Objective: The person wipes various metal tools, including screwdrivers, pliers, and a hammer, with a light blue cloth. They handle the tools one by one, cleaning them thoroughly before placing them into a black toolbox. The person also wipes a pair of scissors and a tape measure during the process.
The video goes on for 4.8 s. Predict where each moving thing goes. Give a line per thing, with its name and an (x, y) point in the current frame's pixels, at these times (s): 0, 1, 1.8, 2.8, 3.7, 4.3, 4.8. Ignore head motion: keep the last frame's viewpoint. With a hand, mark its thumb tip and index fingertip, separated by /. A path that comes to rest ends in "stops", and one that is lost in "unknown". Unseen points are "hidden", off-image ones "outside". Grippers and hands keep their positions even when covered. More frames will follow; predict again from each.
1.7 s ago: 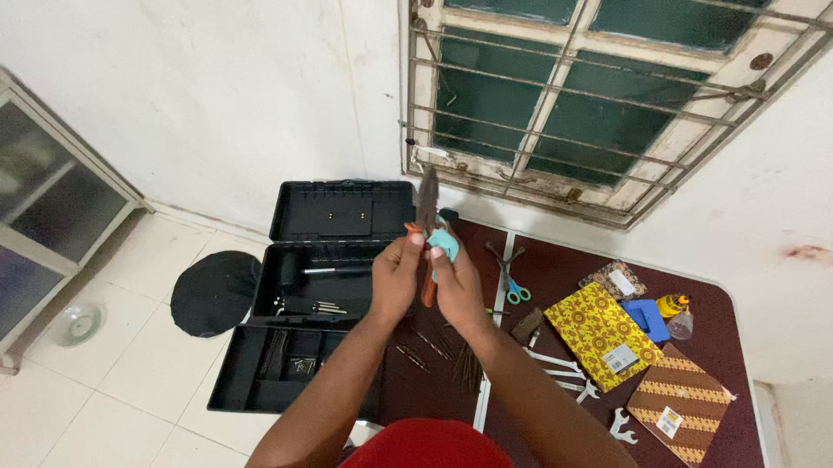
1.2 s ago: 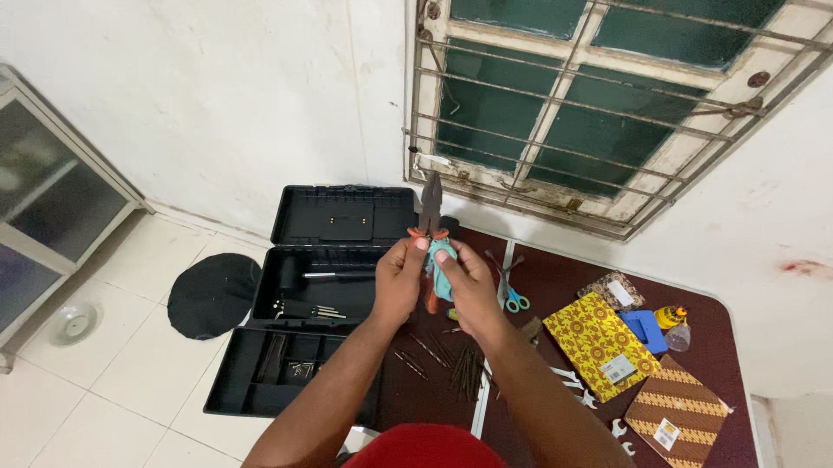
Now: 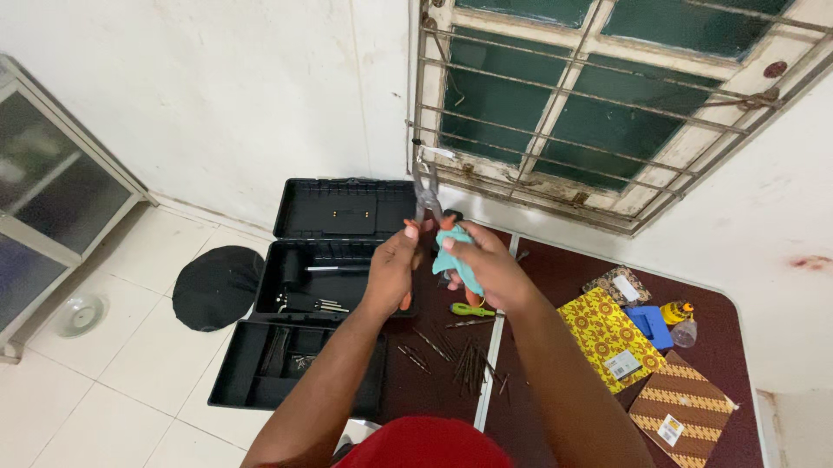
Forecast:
orange-handled pliers: (429, 224) (413, 222) (418, 250) (418, 254) (411, 253) (428, 248) (407, 243)
light blue cloth: (454, 256) (421, 286) (432, 235) (446, 259) (452, 301) (433, 278) (441, 285)
left hand: (411, 228)/(429, 244) (401, 218)/(425, 234) (421, 232)/(423, 250) (409, 233)/(415, 257) (395, 221)/(409, 253) (415, 241)/(434, 239) (389, 229)/(422, 236)
right hand: (448, 241)/(442, 237) (414, 300)/(426, 262) (443, 266)/(440, 227) (432, 263)/(438, 236) (447, 271)/(430, 286) (428, 258)/(423, 264) (439, 272)/(446, 275)

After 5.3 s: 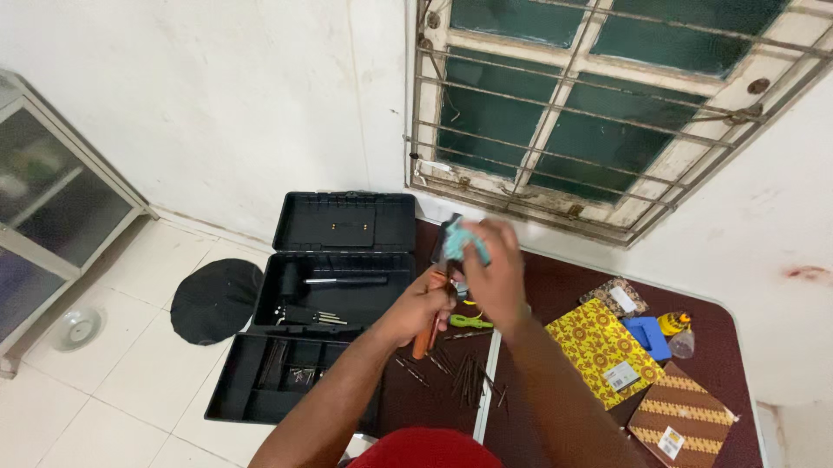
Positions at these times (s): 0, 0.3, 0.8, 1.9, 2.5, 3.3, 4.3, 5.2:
light blue cloth: (459, 243) (440, 239) (446, 233) (459, 224) (469, 231) (460, 246) (453, 246) (467, 274)
left hand: (451, 299)/(460, 280) (437, 292)/(451, 286) (428, 293)/(455, 293) (422, 243)/(464, 277) (434, 253)/(456, 284) (440, 285)/(431, 261) (433, 292)/(423, 264) (431, 296)/(420, 274)
right hand: (467, 245)/(462, 227) (443, 271)/(442, 242) (463, 248)/(455, 217) (468, 238)/(473, 213) (481, 241)/(485, 215) (461, 267)/(451, 251) (463, 278)/(446, 260) (488, 274)/(480, 259)

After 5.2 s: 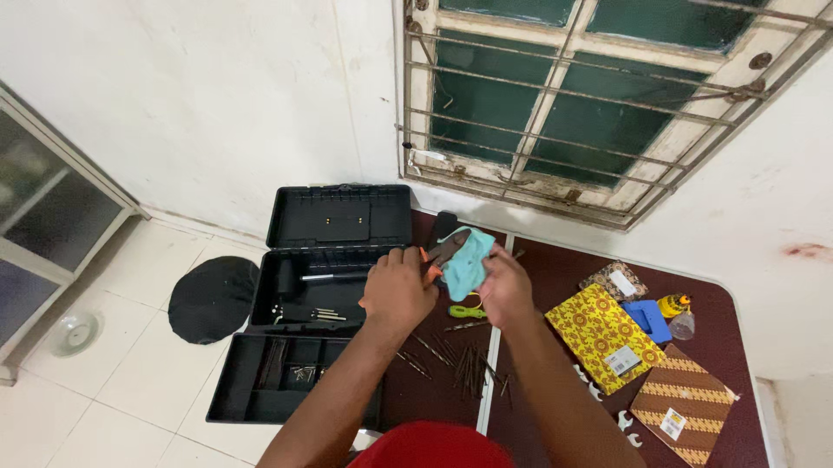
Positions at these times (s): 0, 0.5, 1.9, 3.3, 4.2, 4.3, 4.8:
orange-handled pliers: (431, 264) (438, 280) (418, 258) (418, 242) (425, 248) (423, 255) (416, 259)
light blue cloth: (466, 261) (467, 244) (436, 256) (442, 275) (463, 253) (450, 248) (439, 253)
left hand: (430, 286)/(418, 263) (444, 295)/(449, 290) (416, 228)/(441, 247) (398, 219)/(434, 235) (409, 227)/(426, 251) (416, 231)/(430, 256) (414, 228)/(424, 258)
right hand: (487, 260)/(478, 246) (483, 249)/(473, 230) (435, 293)/(431, 277) (432, 285)/(437, 273) (461, 271)/(459, 251) (454, 266)/(452, 235) (456, 279)/(434, 256)

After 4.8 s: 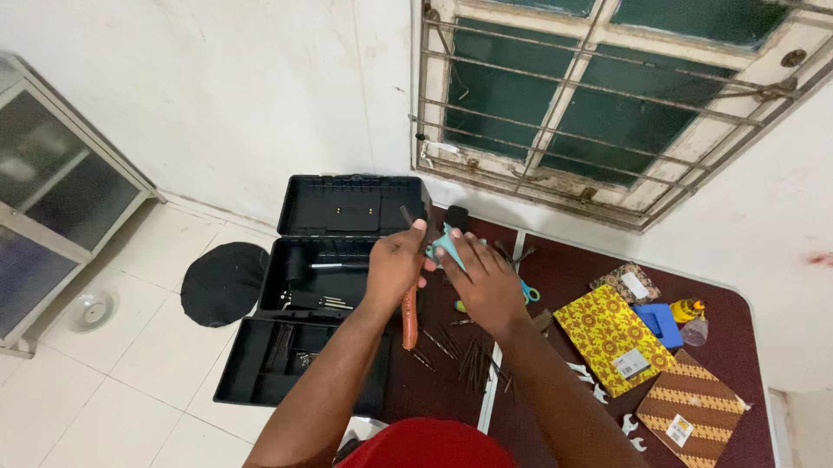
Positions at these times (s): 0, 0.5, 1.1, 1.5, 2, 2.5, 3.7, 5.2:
orange-handled pliers: (422, 254) (422, 253) (433, 251) (430, 244) (414, 227) (432, 219) (428, 223) (412, 234)
light blue cloth: (445, 248) (450, 254) (465, 274) (481, 283) (460, 286) (416, 233) (445, 287) (460, 271)
left hand: (421, 222)/(430, 252) (425, 223)/(434, 257) (421, 224)/(432, 254) (416, 221)/(431, 248) (397, 221)/(416, 232) (407, 231)/(429, 232) (401, 218)/(428, 225) (409, 215)/(426, 218)
right hand: (461, 274)/(440, 251) (452, 267)/(461, 236) (463, 270)/(453, 277) (477, 277)/(465, 286) (472, 283)/(457, 278) (427, 277)/(426, 242) (442, 265)/(419, 286) (459, 272)/(467, 260)

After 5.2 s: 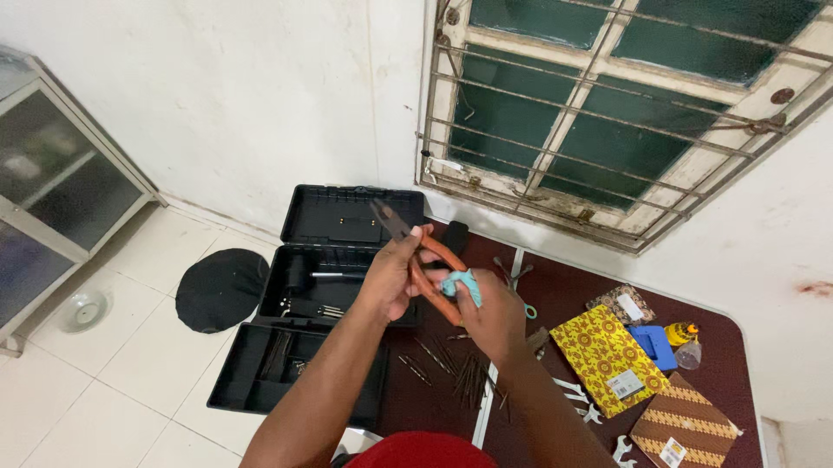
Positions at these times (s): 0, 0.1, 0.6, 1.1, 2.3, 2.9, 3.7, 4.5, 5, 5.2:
orange-handled pliers: (415, 248) (414, 249) (434, 275) (432, 269) (430, 290) (429, 307) (429, 317) (420, 307) stops
light blue cloth: (461, 286) (466, 283) (459, 282) (451, 281) (464, 284) (434, 281) (439, 271) (436, 278) (431, 278) (422, 287)
left hand: (413, 230)/(430, 233) (410, 231)/(429, 233) (435, 249)/(454, 273) (424, 248)/(446, 264) (435, 275)/(445, 286) (401, 263)/(447, 296) (437, 290)/(445, 310) (422, 323)/(406, 277) (419, 324)/(402, 275) (420, 316)/(405, 271)
right hand: (460, 287)/(469, 275) (473, 289)/(466, 280) (446, 275)/(445, 242) (435, 284)/(449, 247) (484, 273)/(478, 264) (435, 291)/(436, 272) (442, 282)/(440, 262) (441, 277)/(443, 267) (437, 277)/(442, 264) (421, 293)/(423, 279)

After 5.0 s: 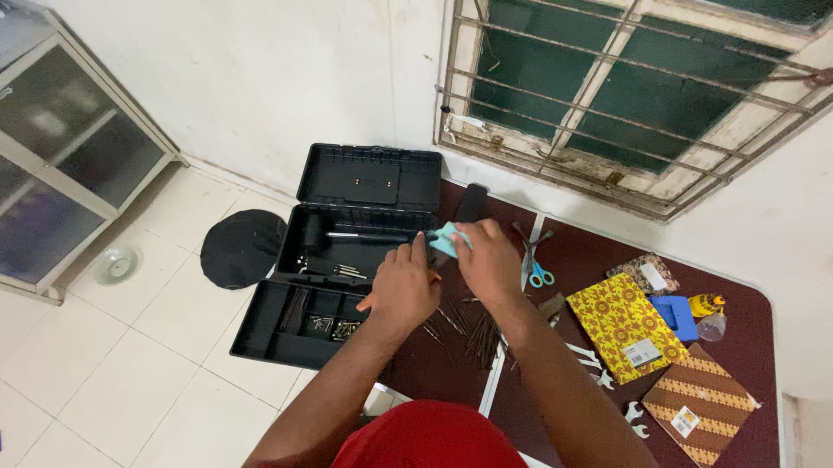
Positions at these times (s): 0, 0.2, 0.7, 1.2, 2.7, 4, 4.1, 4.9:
light blue cloth: (446, 239) (437, 247) (443, 247) (457, 236) (454, 217) (446, 242) (456, 230) (454, 249)
left hand: (433, 285)/(416, 235) (434, 278)/(420, 232) (435, 278)/(425, 235) (444, 276)/(427, 232) (445, 254)/(454, 259) (430, 257)/(432, 269) (431, 260)/(429, 270) (438, 275)/(425, 275)
right hand: (453, 238)/(458, 225) (436, 254)/(438, 239) (445, 248)/(446, 236) (457, 241)/(466, 221) (468, 220)/(451, 226) (448, 240)/(440, 243) (457, 232)/(450, 232) (455, 254)/(462, 246)

